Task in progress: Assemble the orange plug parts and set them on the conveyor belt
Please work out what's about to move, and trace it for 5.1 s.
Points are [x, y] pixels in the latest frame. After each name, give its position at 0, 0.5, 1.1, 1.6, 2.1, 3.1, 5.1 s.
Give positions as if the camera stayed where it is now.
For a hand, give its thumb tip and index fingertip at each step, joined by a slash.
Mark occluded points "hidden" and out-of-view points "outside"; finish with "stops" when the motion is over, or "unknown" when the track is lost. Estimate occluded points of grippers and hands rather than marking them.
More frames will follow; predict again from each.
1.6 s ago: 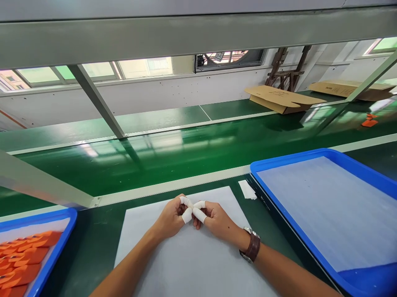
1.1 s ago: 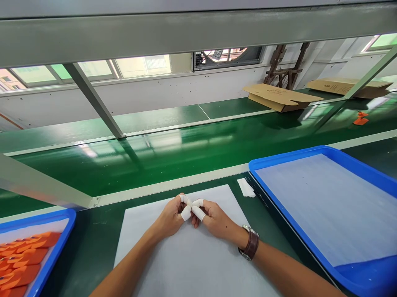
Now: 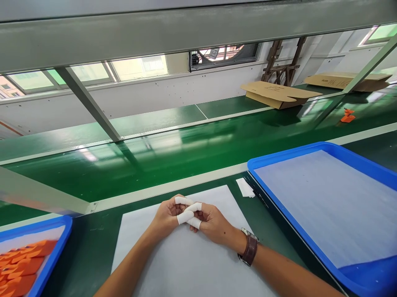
left hand: [195, 215]/[194, 209] [185, 206]/[178, 212] [189, 214]/[184, 210] [187, 210]/[188, 203] [197, 223]/[202, 213] [193, 209]/[199, 209] [185, 197]/[189, 201]
right hand: [189, 219]/[186, 218] [189, 225]/[186, 229] [184, 239]/[189, 244] [181, 243]/[185, 243] [183, 245]/[175, 228] [192, 240]/[179, 227] unknown

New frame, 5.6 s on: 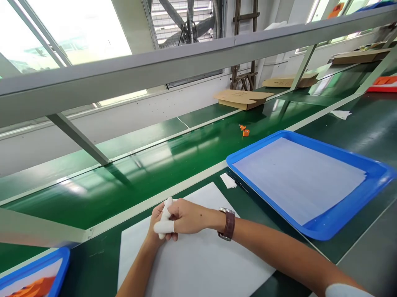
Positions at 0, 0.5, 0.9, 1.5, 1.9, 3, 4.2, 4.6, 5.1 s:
orange plug adapter: [244, 130] [244, 130] [244, 130] [244, 130] [244, 130] [244, 130] [244, 130] [236, 147] [209, 204]
right hand: [158, 237]/[166, 238] [171, 230]/[174, 233] [173, 220]/[172, 223] [175, 222]/[173, 227] [173, 226]/[175, 230] [172, 225]/[173, 230] [176, 241]/[182, 236] [179, 239]/[185, 234] [178, 203]/[174, 213]

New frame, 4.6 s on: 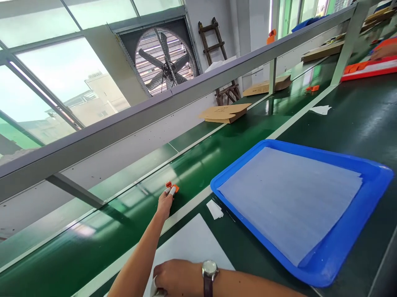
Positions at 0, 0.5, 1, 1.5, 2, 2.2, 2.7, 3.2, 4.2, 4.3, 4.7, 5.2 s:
orange plug adapter: [147, 217] outside outside outside outside outside outside outside hidden hidden hidden hidden
right hand: outside/[166, 295] [154, 254]/[153, 267] [153, 291]/[148, 280] outside [154, 294]/[143, 294] outside outside [155, 272]/[151, 283] outside/[159, 295] outside/[158, 295] outside/[160, 294] outside

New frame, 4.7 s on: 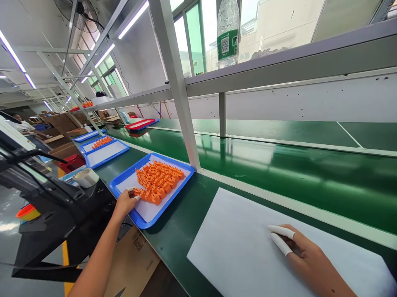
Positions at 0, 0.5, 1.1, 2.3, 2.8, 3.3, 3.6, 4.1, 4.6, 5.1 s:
left hand: [140, 197]/[138, 191] [159, 178]/[156, 171] [312, 230]/[303, 234] [296, 219]/[286, 224] [290, 223]/[290, 226] [297, 223]/[291, 229] [297, 223]/[292, 229] [300, 223]/[302, 225] [301, 224]/[304, 225] [302, 226]/[305, 228]
right hand: [283, 245]/[270, 230] [277, 239]/[267, 232] [307, 218]/[293, 226] [293, 225]/[278, 219] unknown

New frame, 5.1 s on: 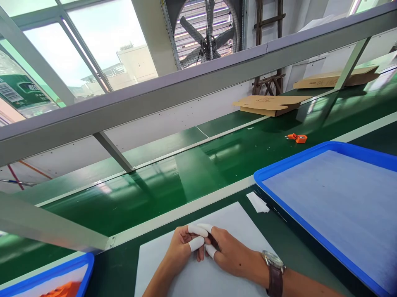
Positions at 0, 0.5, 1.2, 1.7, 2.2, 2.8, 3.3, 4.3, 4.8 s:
left hand: [205, 240]/[209, 237] [207, 238]/[211, 241] [203, 237]/[206, 234] [198, 230]/[200, 227] [199, 230]/[201, 224] [203, 235]/[204, 228] [201, 233]/[200, 234] [209, 234]/[208, 230] [230, 189]/[224, 183]
right hand: [217, 251]/[208, 247] [216, 251]/[209, 248] [209, 247]/[203, 244] [204, 242]/[198, 243] [203, 234]/[200, 245] [210, 242]/[203, 253] [206, 252]/[201, 257] [204, 260]/[205, 268] [209, 259]/[212, 262]

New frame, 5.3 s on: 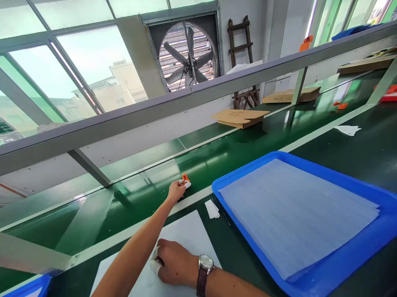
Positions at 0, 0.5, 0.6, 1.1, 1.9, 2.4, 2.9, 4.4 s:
orange plug adapter: [185, 181] [93, 264] outside outside outside outside [67, 283] [80, 265]
left hand: [190, 183]/[187, 184] [136, 249]/[141, 238] [129, 265]/[135, 253] [130, 284]/[137, 272] [134, 280]/[137, 266] [132, 279]/[136, 267] [135, 285]/[138, 266] [128, 272]/[134, 258]
right hand: [159, 268]/[158, 268] [157, 265]/[156, 271] [155, 266]/[150, 275] [134, 266]/[139, 274] [140, 278]/[138, 269] [140, 277]/[137, 271] [145, 271]/[142, 266] [147, 262]/[143, 265]

